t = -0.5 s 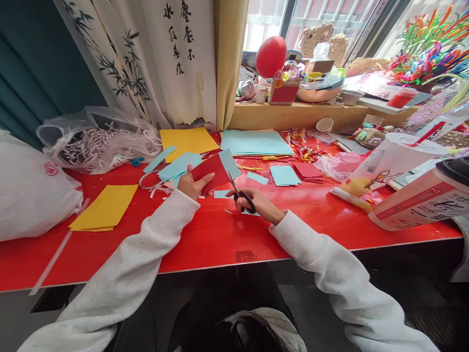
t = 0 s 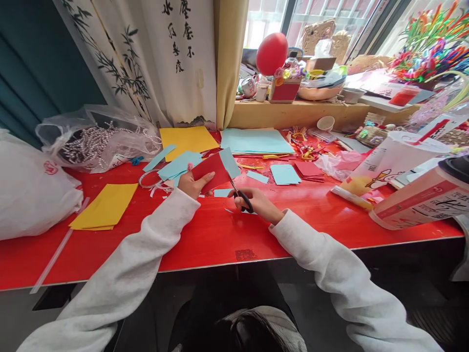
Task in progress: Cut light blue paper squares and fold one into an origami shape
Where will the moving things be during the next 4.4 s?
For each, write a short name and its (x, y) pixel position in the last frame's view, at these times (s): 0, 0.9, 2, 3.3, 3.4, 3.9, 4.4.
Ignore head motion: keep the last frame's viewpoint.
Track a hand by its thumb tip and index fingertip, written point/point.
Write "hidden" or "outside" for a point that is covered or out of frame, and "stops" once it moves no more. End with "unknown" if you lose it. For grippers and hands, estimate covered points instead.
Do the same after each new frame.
black-handled scissors: (239, 194) (241, 194) (244, 194) (255, 190) (259, 199) (266, 211) (266, 211)
red paper square: (211, 172) (214, 175) (219, 181) (218, 181) (212, 174) (242, 195) (250, 191)
light blue paper square: (227, 162) (229, 164) (235, 172) (231, 193) (234, 197) (245, 211) hidden
light blue paper offcut strip: hidden hidden hidden (251, 172) (254, 183) (257, 195) (262, 209)
left hand: (216, 172)/(213, 178) (220, 175)/(214, 184) (226, 182)/(221, 188) (224, 183)/(220, 185) (219, 176)/(214, 184) (242, 197)/(235, 196) (242, 196)/(235, 197)
right hand: (232, 199)/(230, 201) (234, 196)/(233, 200) (233, 192)/(242, 203) (243, 188)/(254, 199) (252, 204)/(253, 191) (252, 200)/(254, 207) unknown

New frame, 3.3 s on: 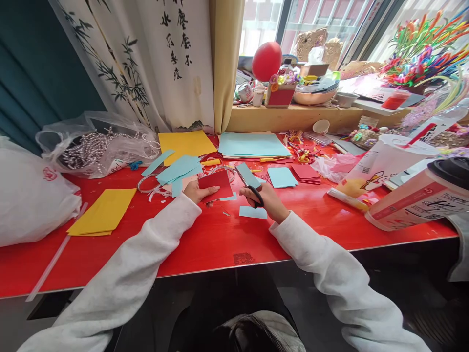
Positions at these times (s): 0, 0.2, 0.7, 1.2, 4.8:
black-handled scissors: (251, 194) (256, 202) (263, 215) (263, 215) (326, 188)
red paper square: (215, 186) (210, 179) (237, 199) (245, 195) (295, 214)
light blue paper square: (229, 198) (231, 202) (241, 216) hidden (283, 177)
light blue paper offcut strip: (248, 176) (251, 187) (255, 199) (259, 212) hidden
left hand: (222, 187)/(218, 189) (217, 181)/(212, 188) (240, 201)/(233, 200) (239, 200)/(233, 201) (208, 155)/(209, 153)
right hand: (241, 192)/(251, 203) (249, 208)/(251, 195) (249, 204)/(252, 211) unknown

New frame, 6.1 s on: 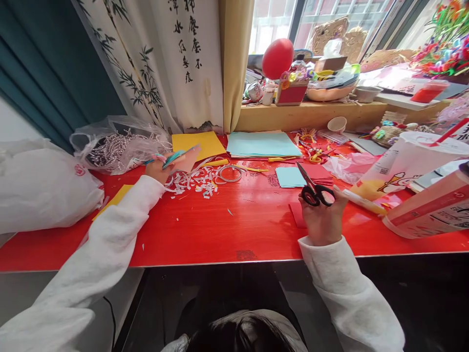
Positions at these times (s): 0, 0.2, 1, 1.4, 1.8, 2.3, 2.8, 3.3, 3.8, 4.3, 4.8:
black-handled scissors: (313, 190) (313, 190) (312, 190) (313, 191) (307, 193) (344, 217) (354, 228) stops
light blue paper square: (290, 177) (290, 177) (290, 177) (290, 177) (290, 177) (290, 177) (290, 177) (293, 173) (254, 160) (230, 183) (231, 180)
bunch of light blue paper scraps: (176, 157) (182, 160) (201, 170) (202, 174) (194, 177) stops
right hand: (337, 187)/(319, 188) (338, 188)/(319, 188) (337, 187)/(317, 188) (338, 188)/(317, 188) (326, 193)/(314, 193) (324, 224)/(335, 209) (319, 236)/(322, 216) (305, 232)/(319, 207) (261, 160)/(257, 160) (238, 179)/(236, 186) (240, 181)/(236, 180)

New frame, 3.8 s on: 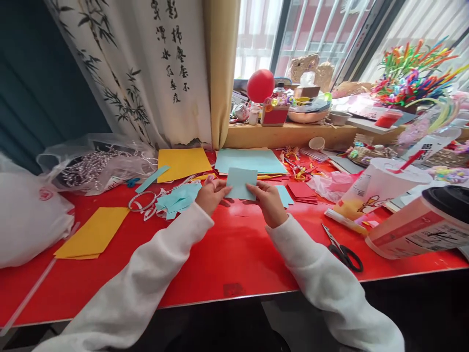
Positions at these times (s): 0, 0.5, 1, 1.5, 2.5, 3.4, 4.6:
light blue paper square: (241, 184) (217, 208) (218, 205) (222, 206) (223, 218) (220, 223) (225, 232)
left hand: (236, 185)/(233, 183) (205, 199)/(207, 192) (213, 207)/(214, 196) (213, 212)/(219, 200) (219, 213)/(219, 210) (218, 212)/(216, 213) (225, 223)/(221, 227)
right hand: (248, 185)/(244, 184) (225, 204)/(224, 211) (227, 207)/(224, 204) (234, 196)/(224, 198) (225, 210)/(225, 210) (223, 213)/(222, 216) (225, 213)/(229, 218)

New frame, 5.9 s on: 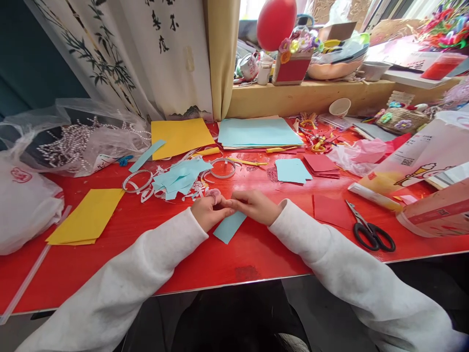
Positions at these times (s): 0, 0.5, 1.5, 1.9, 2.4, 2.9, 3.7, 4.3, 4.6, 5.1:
light blue paper square: (230, 225) (242, 207) (228, 196) (227, 203) (228, 203) (229, 206) (229, 212) (228, 215) stops
left hand: (237, 211)/(229, 212) (238, 211)/(228, 215) (225, 198)/(226, 188) (222, 190)/(220, 182) (223, 191)/(225, 184) (226, 195)/(227, 189) (230, 196)/(231, 197) (228, 196)/(230, 199) (230, 202)/(230, 199) (230, 200)/(229, 200)
right hand: (227, 202)/(241, 208) (242, 181)/(253, 191) (230, 192)/(227, 181) (232, 195)/(225, 185) (234, 186)/(233, 193) (234, 185)/(233, 194) (231, 192)/(232, 199) (230, 194)/(235, 203) stops

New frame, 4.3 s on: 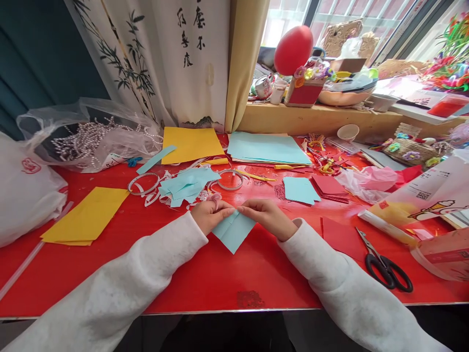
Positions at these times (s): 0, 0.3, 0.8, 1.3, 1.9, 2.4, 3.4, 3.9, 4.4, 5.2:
light blue paper square: (234, 230) (233, 230) (232, 231) (232, 233) (234, 228) (233, 222) (237, 213) stops
left hand: (236, 210)/(236, 213) (238, 216)/(236, 213) (237, 214)/(236, 213) (239, 218)/(234, 218) (243, 224)/(231, 220) (240, 212)/(229, 213) (236, 207)/(227, 211) (235, 207)/(227, 206) stops
right hand: (238, 208)/(241, 218) (238, 208)/(240, 218) (237, 211)/(241, 220) (236, 212)/(240, 220) (237, 211)/(239, 216) (235, 218)/(234, 214) (231, 216)/(229, 215) (235, 207)/(230, 211) (247, 194)/(231, 200) (255, 187)/(226, 205)

